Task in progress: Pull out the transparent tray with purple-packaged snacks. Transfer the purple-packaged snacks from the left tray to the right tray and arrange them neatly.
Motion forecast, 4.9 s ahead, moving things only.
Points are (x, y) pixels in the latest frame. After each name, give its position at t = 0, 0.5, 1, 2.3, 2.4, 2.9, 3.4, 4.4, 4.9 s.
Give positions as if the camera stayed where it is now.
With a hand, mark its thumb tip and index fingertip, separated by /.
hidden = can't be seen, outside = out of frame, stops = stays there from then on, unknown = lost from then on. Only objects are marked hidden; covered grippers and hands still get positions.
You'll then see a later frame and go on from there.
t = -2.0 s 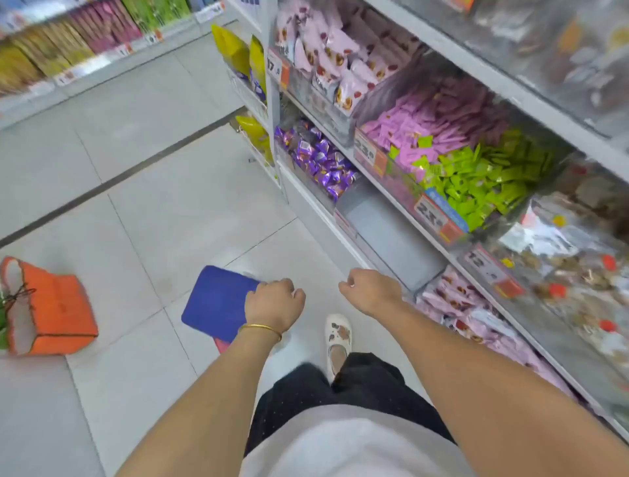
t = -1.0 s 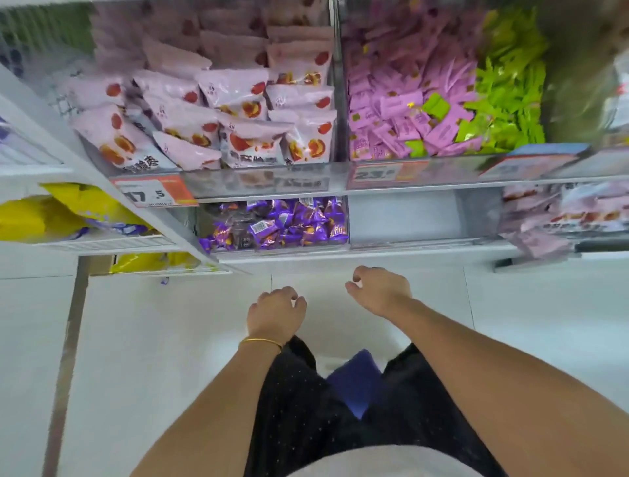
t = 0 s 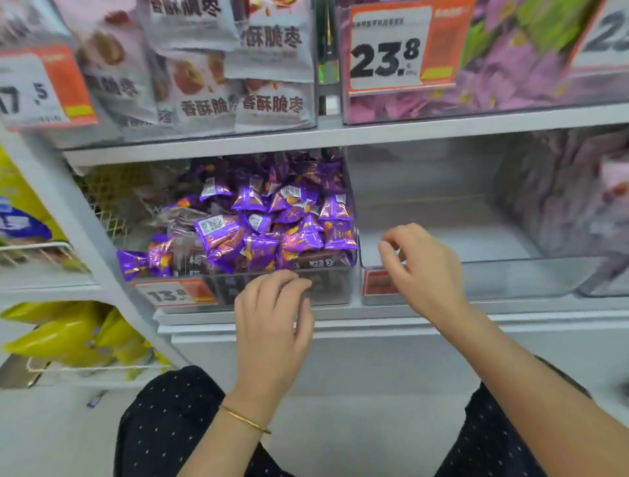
clear tray full of purple snacks: (241, 234) (241, 234) (241, 234) (252, 234) (251, 235) (247, 227) (242, 251) (237, 254) (237, 254)
clear plastic tray with red label: (457, 224) (458, 222) (459, 234) (457, 244) stops
purple snack packet: hidden hidden hidden (242, 250) (242, 250) (242, 250) (242, 250) (242, 250) (252, 275)
left hand: (302, 299)/(307, 282) (374, 269)/(370, 258) (383, 273)/(377, 267) (214, 279)/(212, 273) (213, 277)/(213, 274) (209, 265)/(212, 266) (205, 304)/(199, 309) (255, 278)/(227, 242) (254, 278)/(240, 259)
right hand: (385, 239)/(383, 247) (412, 268)/(420, 259) (422, 276)/(436, 271) (284, 268)/(287, 263) (281, 268)/(285, 265) (278, 258)/(281, 256) (275, 296)/(279, 292) (291, 273)/(302, 239) (288, 267)/(303, 239)

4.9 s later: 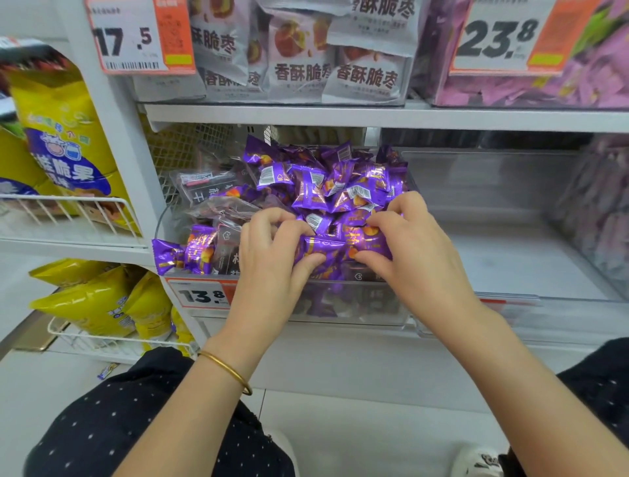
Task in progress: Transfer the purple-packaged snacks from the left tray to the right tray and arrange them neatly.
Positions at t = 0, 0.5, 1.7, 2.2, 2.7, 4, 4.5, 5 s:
bunch of purple snack packets: (364, 239) (373, 198) (514, 196) (415, 211) (418, 203) (417, 209) (430, 205) (420, 218)
purple snack packet: (320, 248) (310, 213) (471, 172) (434, 178) (444, 182) (474, 200) (484, 197) (498, 216)
left hand: (319, 252)/(305, 232) (325, 210)/(306, 191) (478, 164)/(476, 157) (427, 177)/(428, 149) (435, 187)/(445, 177) (449, 204)/(466, 197) (454, 202)/(474, 201) (474, 223)/(482, 216)
right hand: (355, 245)/(372, 220) (358, 217)/(369, 201) (494, 192)/(487, 182) (409, 218)/(409, 218) (415, 212)/(420, 205) (414, 214)/(417, 208) (422, 220)/(437, 213) (417, 228)/(418, 212)

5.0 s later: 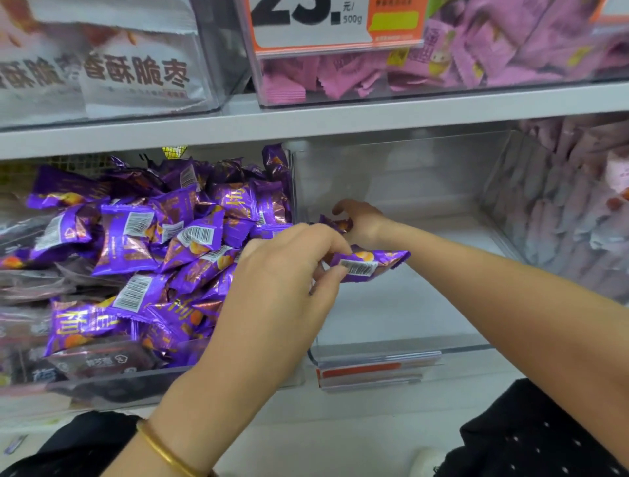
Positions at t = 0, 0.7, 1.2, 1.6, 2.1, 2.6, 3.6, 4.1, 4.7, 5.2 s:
bunch of purple snack packets: (336, 225) (336, 227) (343, 227) (343, 221) (347, 217) (346, 227) (329, 221) stops
purple snack packet: (366, 264) (359, 251) (367, 256) (364, 251) (364, 248) (357, 247) (327, 240) (326, 239) (320, 241) (320, 241)
left hand: (344, 269)/(354, 257) (340, 265)/(335, 250) (349, 260)/(345, 256) (350, 258)/(348, 258) (337, 252)/(346, 241) (329, 248)/(328, 232) (343, 266)/(320, 246) (345, 267)/(322, 247) (376, 247)/(359, 215) (197, 290)/(214, 264)
right hand: (332, 239)/(334, 218) (343, 244)/(343, 222) (345, 231)/(337, 221) (349, 230)/(341, 211) (356, 223)/(346, 206) (349, 250)/(338, 222) (333, 249)/(343, 224) (335, 240)/(339, 235) (350, 232)/(352, 215) (256, 348)/(246, 231)

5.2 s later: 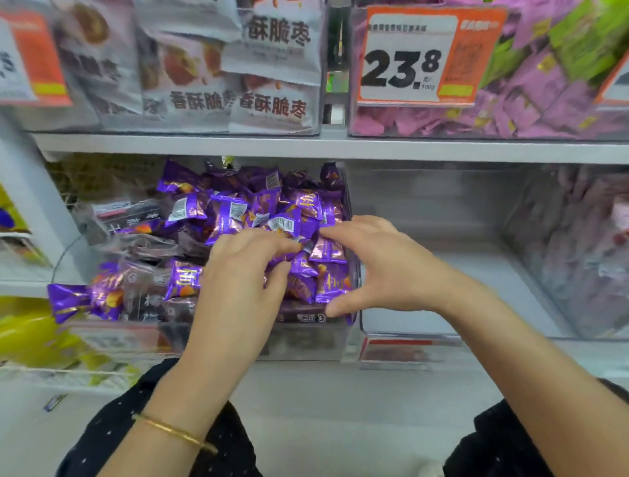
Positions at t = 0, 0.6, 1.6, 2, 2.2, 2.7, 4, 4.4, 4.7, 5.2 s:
small bunch of purple snack packets: (333, 279) (333, 267) (376, 265) (373, 266) (371, 263) stops
pair of purple snack packets: hidden hidden hidden hidden hidden hidden (312, 202) (347, 205) (366, 226) (402, 228)
left hand: (281, 265)/(296, 247) (287, 257)/(300, 244) (354, 245)/(350, 246) (354, 244)/(352, 245) (354, 243)/(352, 245) (353, 240)/(352, 243) (286, 235)/(288, 224) (313, 216)/(300, 183) (345, 219)/(337, 188) (360, 226)/(377, 206)
right hand: (322, 314)/(317, 226) (325, 273)/(312, 240) (380, 260)/(374, 249) (380, 267)/(377, 252) (361, 279)/(370, 253) (357, 268)/(367, 263) (307, 207)/(318, 187) (356, 206)/(362, 191) (379, 232)/(377, 214) (419, 221)/(429, 215)

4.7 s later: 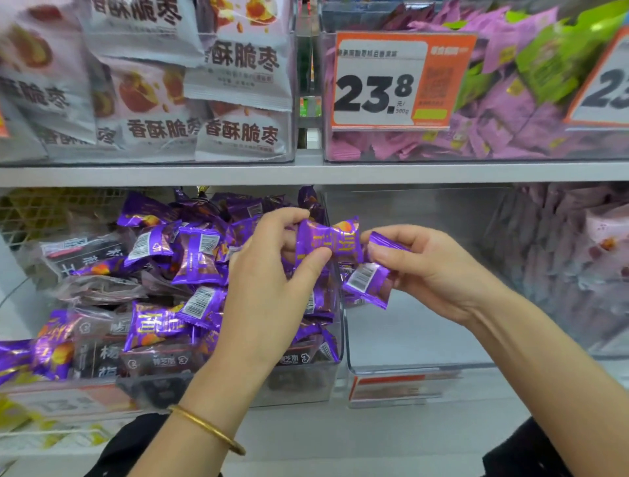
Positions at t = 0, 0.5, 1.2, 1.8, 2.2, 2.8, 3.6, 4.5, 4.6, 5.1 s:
pair of purple snack packets: (349, 256) (388, 257) (358, 307) (359, 308) stops
handful of purple snack packets: hidden hidden hidden hidden (316, 292) (311, 279) (311, 250) (321, 240) (325, 240) (397, 275)
left hand: (326, 248)/(316, 216) (343, 255)/(359, 232) (308, 260)/(326, 238) (310, 257)/(326, 234) (265, 242)/(280, 218) (287, 312)/(274, 249) (276, 251)/(276, 197) (285, 239)/(289, 216) (293, 244)/(297, 219) (334, 261)/(336, 216)
right hand: (364, 261)/(360, 240) (404, 247)/(414, 240) (361, 322)/(372, 301) (358, 327)/(372, 288) (363, 260)/(365, 249) (307, 275)/(308, 262) (327, 257)/(317, 224) (330, 270)/(350, 230) (349, 267)/(348, 226) (402, 294)/(382, 263)

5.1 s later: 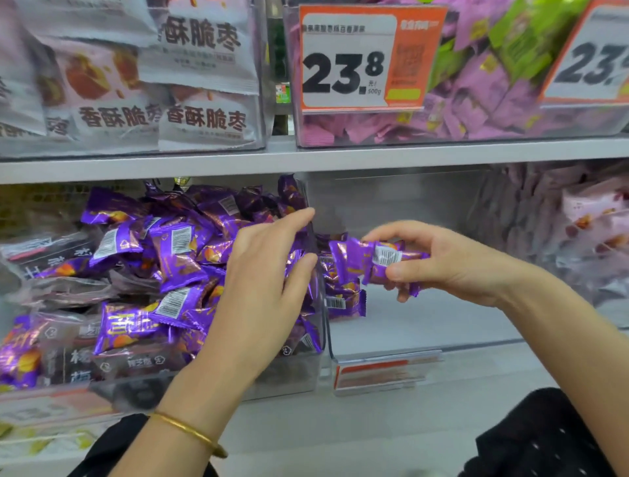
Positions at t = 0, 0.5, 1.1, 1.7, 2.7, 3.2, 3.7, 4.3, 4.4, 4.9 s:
handful of purple snack packets: (375, 263) (355, 327) (347, 330) (348, 329) (354, 337) stops
cluster of purple snack packets: hidden hidden hidden hidden (259, 258) (261, 245) (295, 231) (369, 267) (370, 268) (415, 298)
left hand: (312, 251)/(312, 205) (302, 255)/(308, 213) (299, 255)/(306, 215) (276, 248)/(284, 210) (219, 267)/(233, 232) (224, 258)/(227, 231) (246, 223)/(257, 204) (362, 275)/(367, 226) (363, 277)/(369, 225) (407, 308)/(401, 265)
right hand: (382, 281)/(362, 251) (358, 351)/(364, 301) (351, 350)/(355, 300) (352, 350)/(352, 297) (275, 297)/(269, 253) (270, 256)/(259, 229) (314, 228)/(295, 214) (392, 266)/(372, 254) (386, 273)/(374, 255) (417, 308)/(395, 275)

